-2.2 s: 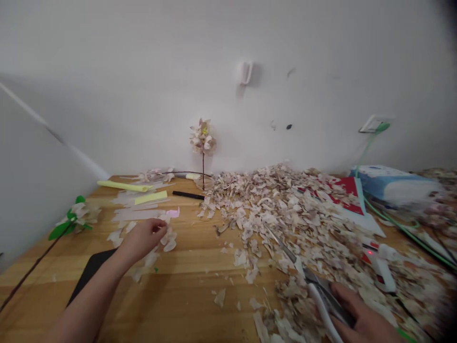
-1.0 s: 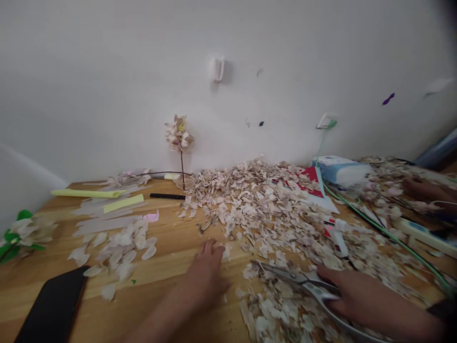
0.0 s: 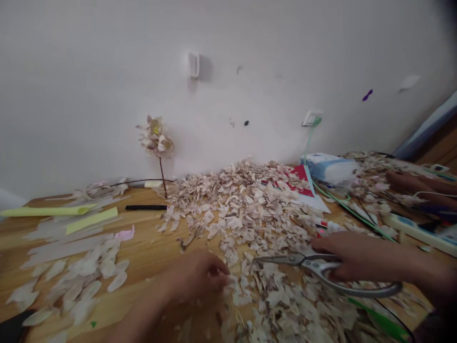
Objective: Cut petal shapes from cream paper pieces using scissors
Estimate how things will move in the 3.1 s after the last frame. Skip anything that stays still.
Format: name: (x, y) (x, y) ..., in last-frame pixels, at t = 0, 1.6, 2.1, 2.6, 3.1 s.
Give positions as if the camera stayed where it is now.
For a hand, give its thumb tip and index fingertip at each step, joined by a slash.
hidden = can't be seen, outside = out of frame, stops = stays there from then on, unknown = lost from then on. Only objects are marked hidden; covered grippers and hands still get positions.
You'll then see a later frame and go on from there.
large metal scissors: (308, 262) hidden hidden (325, 247) (250, 207)
left hand: (227, 267)/(230, 269) (266, 324)/(277, 314) outside/(221, 318) outside/(288, 291) (220, 238)/(221, 218)

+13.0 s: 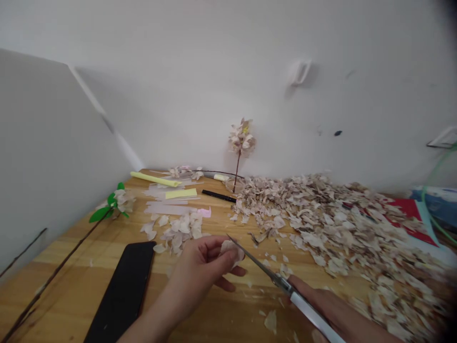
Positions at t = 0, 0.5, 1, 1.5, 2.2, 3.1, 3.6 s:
large metal scissors: (285, 286) (285, 286) (286, 285) (286, 285) (287, 286) (263, 239) (273, 241)
cream paper petal piece: (232, 252) (232, 254) (231, 253) (230, 255) (231, 258) (242, 272) (246, 255)
left hand: (242, 252)/(243, 253) (242, 254)/(244, 257) (242, 255)/(244, 256) (239, 260)/(245, 261) (242, 261)/(243, 262) (252, 277)/(252, 275) (254, 256)/(245, 257)

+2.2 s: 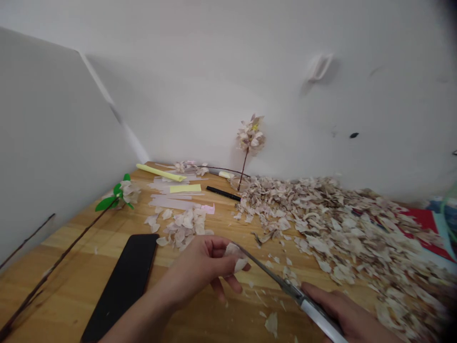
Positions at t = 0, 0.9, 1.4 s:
large metal scissors: (291, 290) (269, 241) (280, 243)
cream paper petal piece: (236, 257) (246, 271) (251, 255)
left hand: (248, 262)/(249, 263) (256, 279)/(256, 276) (260, 257)/(250, 257)
right hand: (307, 333)/(304, 321) (258, 273)/(268, 266) (260, 263)/(269, 258)

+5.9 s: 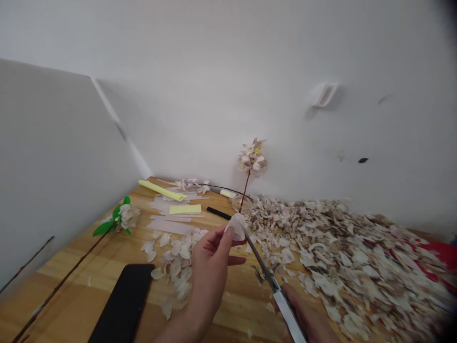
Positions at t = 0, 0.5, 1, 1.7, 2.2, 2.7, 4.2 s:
cream paper petal piece: (236, 227) (239, 229) (239, 236) (240, 245) (247, 263) (249, 265) (246, 260)
left hand: (234, 227)/(238, 229) (237, 229)/(242, 234) (238, 235)/(244, 244) (241, 242)/(241, 243) (249, 257)/(250, 261) (252, 260)/(252, 265) (247, 254)/(249, 258)

